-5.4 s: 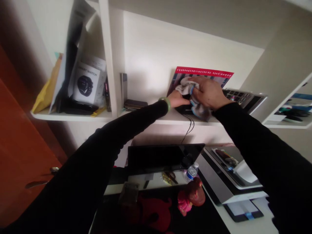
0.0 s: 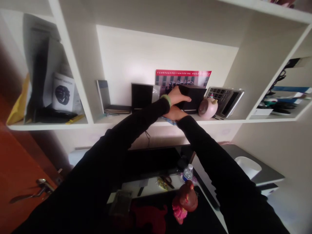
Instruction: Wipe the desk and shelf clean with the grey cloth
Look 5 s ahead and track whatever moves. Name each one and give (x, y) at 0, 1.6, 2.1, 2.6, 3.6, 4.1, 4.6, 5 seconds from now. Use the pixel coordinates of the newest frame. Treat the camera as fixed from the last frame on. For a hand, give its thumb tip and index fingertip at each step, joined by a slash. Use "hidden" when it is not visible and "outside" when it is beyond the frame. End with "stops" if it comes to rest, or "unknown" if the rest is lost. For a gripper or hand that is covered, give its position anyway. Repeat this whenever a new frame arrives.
grey cloth: (171, 120) hidden (182, 99) (186, 98) (177, 115) (184, 114) (183, 116) (182, 117)
black box speaker: (193, 100) (168, 103) (170, 103) (171, 101) (169, 85) (168, 94) (168, 100) (168, 99)
left hand: (190, 99)/(186, 89) (173, 101)/(171, 88) (173, 101)/(169, 87) (173, 100)/(168, 85) (167, 83)/(165, 78) (167, 92)/(166, 86) (167, 99)/(162, 87) (164, 99)/(169, 78)

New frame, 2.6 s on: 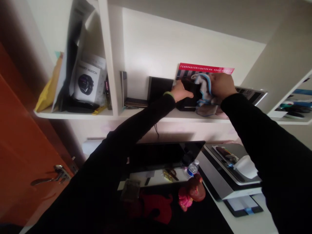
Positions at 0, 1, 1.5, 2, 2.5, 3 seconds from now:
grey cloth: (205, 94) (192, 111) (198, 111) (199, 112) (200, 114) (201, 113)
black box speaker: (189, 97) (192, 80) (190, 90) (188, 96) (187, 94) (183, 97)
left hand: (192, 96)/(188, 79) (191, 78)/(188, 72) (191, 87)/(188, 80) (188, 94)/(181, 81) (184, 95)/(191, 73) (189, 107)/(200, 97)
right hand: (209, 76)/(208, 82) (182, 106)/(175, 105) (189, 103)/(185, 105) unknown

